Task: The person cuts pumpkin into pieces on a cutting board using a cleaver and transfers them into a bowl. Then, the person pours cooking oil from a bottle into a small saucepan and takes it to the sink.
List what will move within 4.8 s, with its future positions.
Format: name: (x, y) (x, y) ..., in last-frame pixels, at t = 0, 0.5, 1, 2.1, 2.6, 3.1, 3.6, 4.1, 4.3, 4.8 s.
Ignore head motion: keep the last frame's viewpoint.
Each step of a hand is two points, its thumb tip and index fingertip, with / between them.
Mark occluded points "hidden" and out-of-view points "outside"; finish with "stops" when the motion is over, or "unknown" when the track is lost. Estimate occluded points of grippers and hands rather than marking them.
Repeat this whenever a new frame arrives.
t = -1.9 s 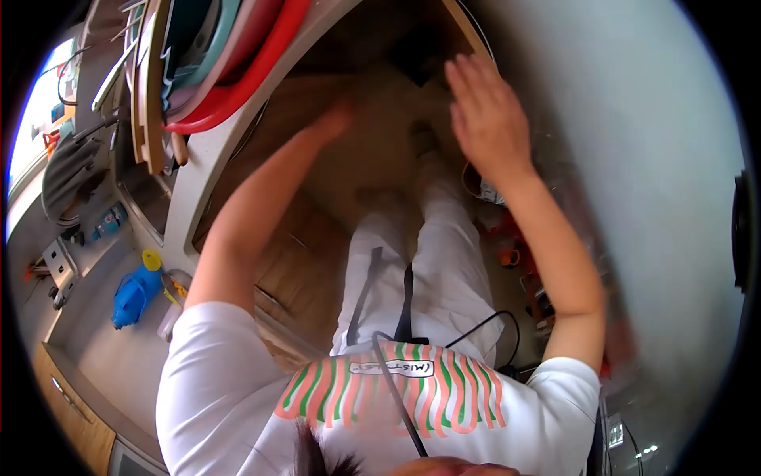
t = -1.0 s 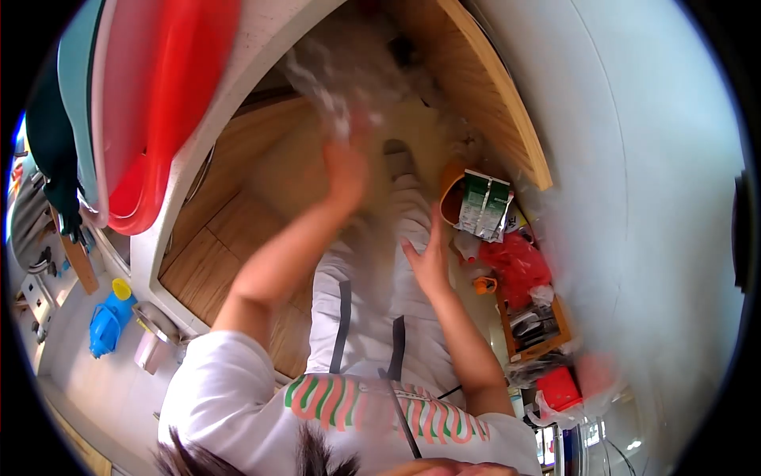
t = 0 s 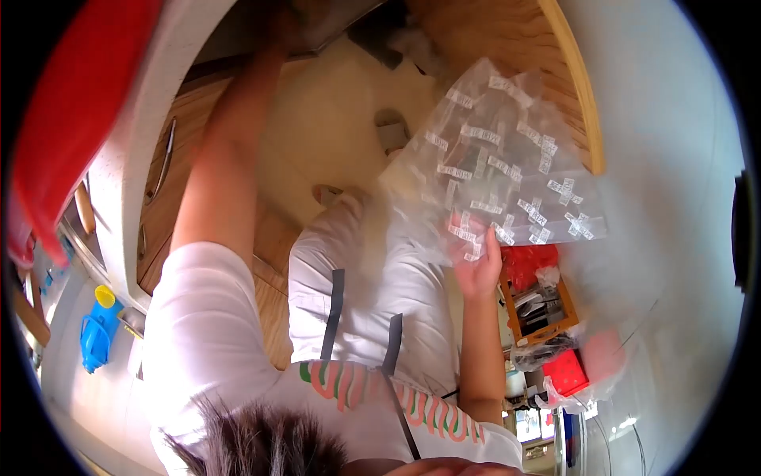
clear plastic bag with white print: (499, 167) (511, 241) (329, 421) (155, 455) (111, 460) hidden (180, 456) (190, 462) (187, 460) (176, 449)
clear plastic bottle with yellow contents: hidden (312, 228) (311, 448) (258, 410) stops
green bottle cap: hidden (211, 268) outside (248, 459) stops
small steel saucepan: hidden hidden outside outside outside (204, 417) (212, 377) stops
left hand: (309, 22)/(295, 8) (224, 271)/(217, 265) outside (328, 430)/(330, 447) outside/(329, 475) (251, 438)/(255, 429) (237, 443)/(229, 431) (216, 442)/(200, 423) (216, 439)/(200, 431) (213, 437)/(197, 442)
right hand: (494, 229)/(469, 216) (522, 333)/(500, 310) (463, 456)/(452, 412) outside unknown

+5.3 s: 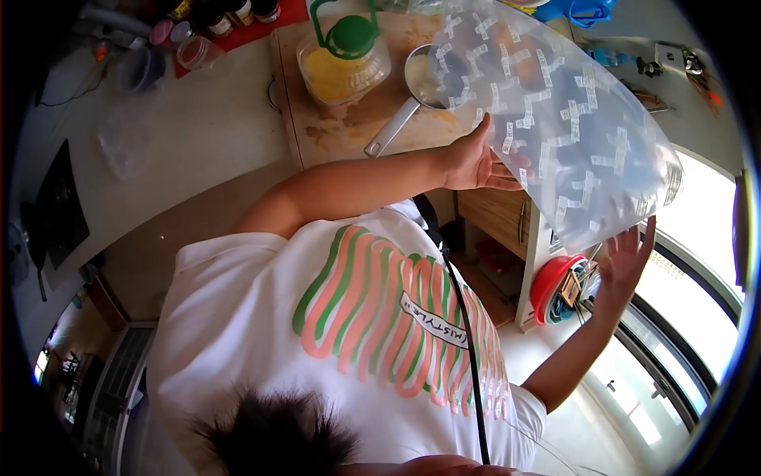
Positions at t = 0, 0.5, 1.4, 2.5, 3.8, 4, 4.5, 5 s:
clear plastic bag with white print: (559, 125) (571, 124) (536, 163) (503, 290) hidden hidden hidden hidden
clear plastic bottle with yellow contents: (344, 69) (344, 69) (344, 69) (344, 69) (344, 69) (344, 69) (334, 67) (328, 126)
left hand: (488, 109)/(527, 139) (473, 107)/(500, 138) (506, 140)/(503, 143) (476, 283)/(479, 271) (492, 220)/(478, 217) (484, 163)/(472, 153) (352, 58)/(364, 25) unknown
right hand: (604, 251)/(646, 211) (619, 215)/(656, 209) (525, 278)/(540, 276) (487, 296)/(489, 292) (485, 287)/(483, 287) (511, 258)/(511, 254) (449, 155)/(441, 137) (525, 128)/(420, 92)

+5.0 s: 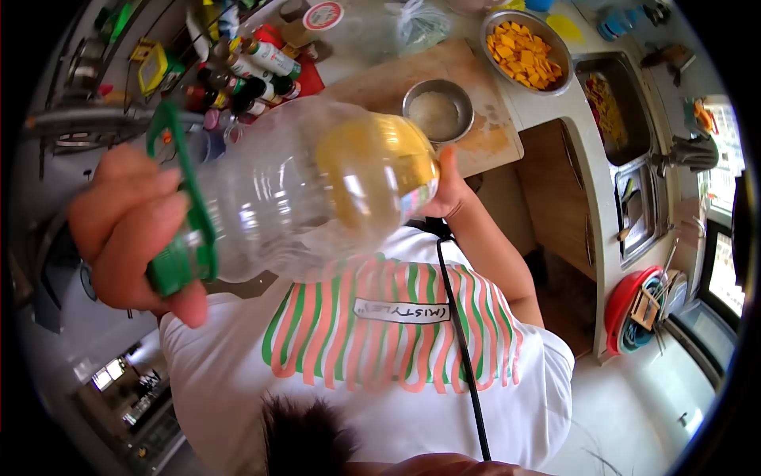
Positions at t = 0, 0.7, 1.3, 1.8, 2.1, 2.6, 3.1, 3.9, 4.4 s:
clear plastic bottle with yellow contents: (321, 184) (448, 135) (521, 164) (526, 176) (530, 177) (527, 175) (531, 175) (531, 175) (537, 172)
green bottle cap: (170, 264) (355, 47) (382, 55) (449, 144) (469, 178) (464, 177) (465, 178) (464, 180) (470, 177)
left hand: (218, 327)/(167, 196) (360, 36)/(360, 27) (402, 45)/(388, 56) (466, 162)/(466, 148) (467, 156)/(467, 146) (461, 151)/(471, 166) (461, 152)/(473, 166) (461, 153)/(476, 162) (468, 155)/(478, 158)
right hand: (455, 142)/(371, 143) (536, 194)/(518, 152) (558, 227)/(555, 191) (549, 223)/(557, 201) (549, 219)/(567, 198) (540, 212)/(572, 194) (538, 211)/(581, 195) (547, 218)/(580, 198) (561, 223)/(588, 202)

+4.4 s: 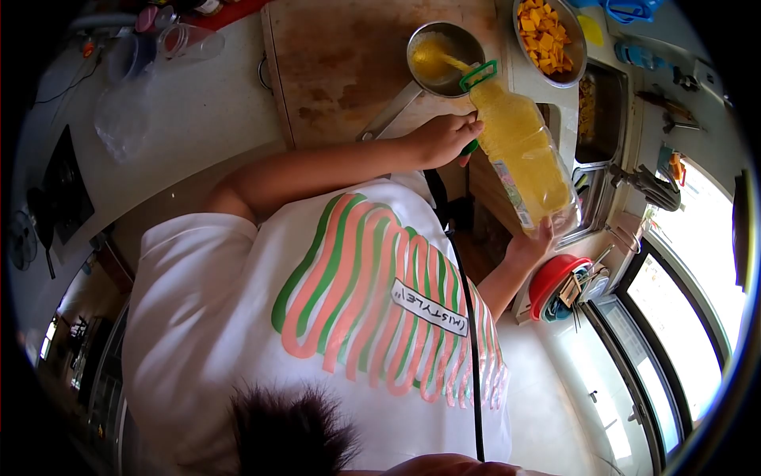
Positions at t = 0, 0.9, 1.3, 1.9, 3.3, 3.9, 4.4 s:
clear plastic bottle with yellow contents: (523, 155) (473, 148) (497, 178) (540, 287) (473, 260) hidden hidden
green bottle cap: (470, 146) (471, 80) (502, 127) (566, 260) hidden hidden hidden
wooden cabinet door: (496, 299) (496, 299) (496, 299) (496, 299) (496, 299) (480, 297) (499, 294)
left hand: (482, 127)/(484, 129) (472, 95)/(475, 71) (502, 151)/(510, 118) (575, 265)/(568, 243) (477, 259)/(486, 252) (504, 224)/(510, 221) (435, 220)/(433, 215)
right hand: (544, 221)/(569, 206) (506, 188)/(484, 154) (508, 223)/(493, 190) (520, 317)/(531, 283) (479, 325)/(482, 330) (477, 310)/(476, 315) (482, 289)/(486, 304)

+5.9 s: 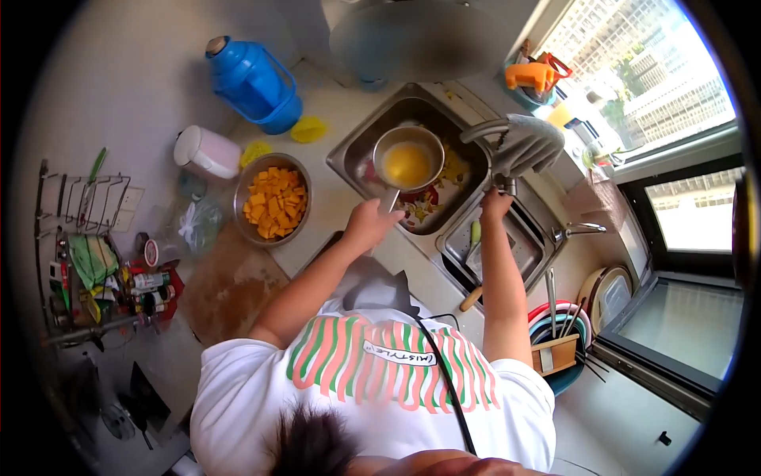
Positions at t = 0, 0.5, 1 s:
small steel saucepan: (408, 158) (441, 145) (440, 134)
metal faucet handle: (499, 187) (500, 196) (483, 169)
left hand: (401, 214)/(387, 219) (422, 191)/(406, 197) (419, 185)/(403, 192)
right hand: (490, 186)/(490, 191) (493, 198)/(493, 201) (431, 10)/(424, 11)

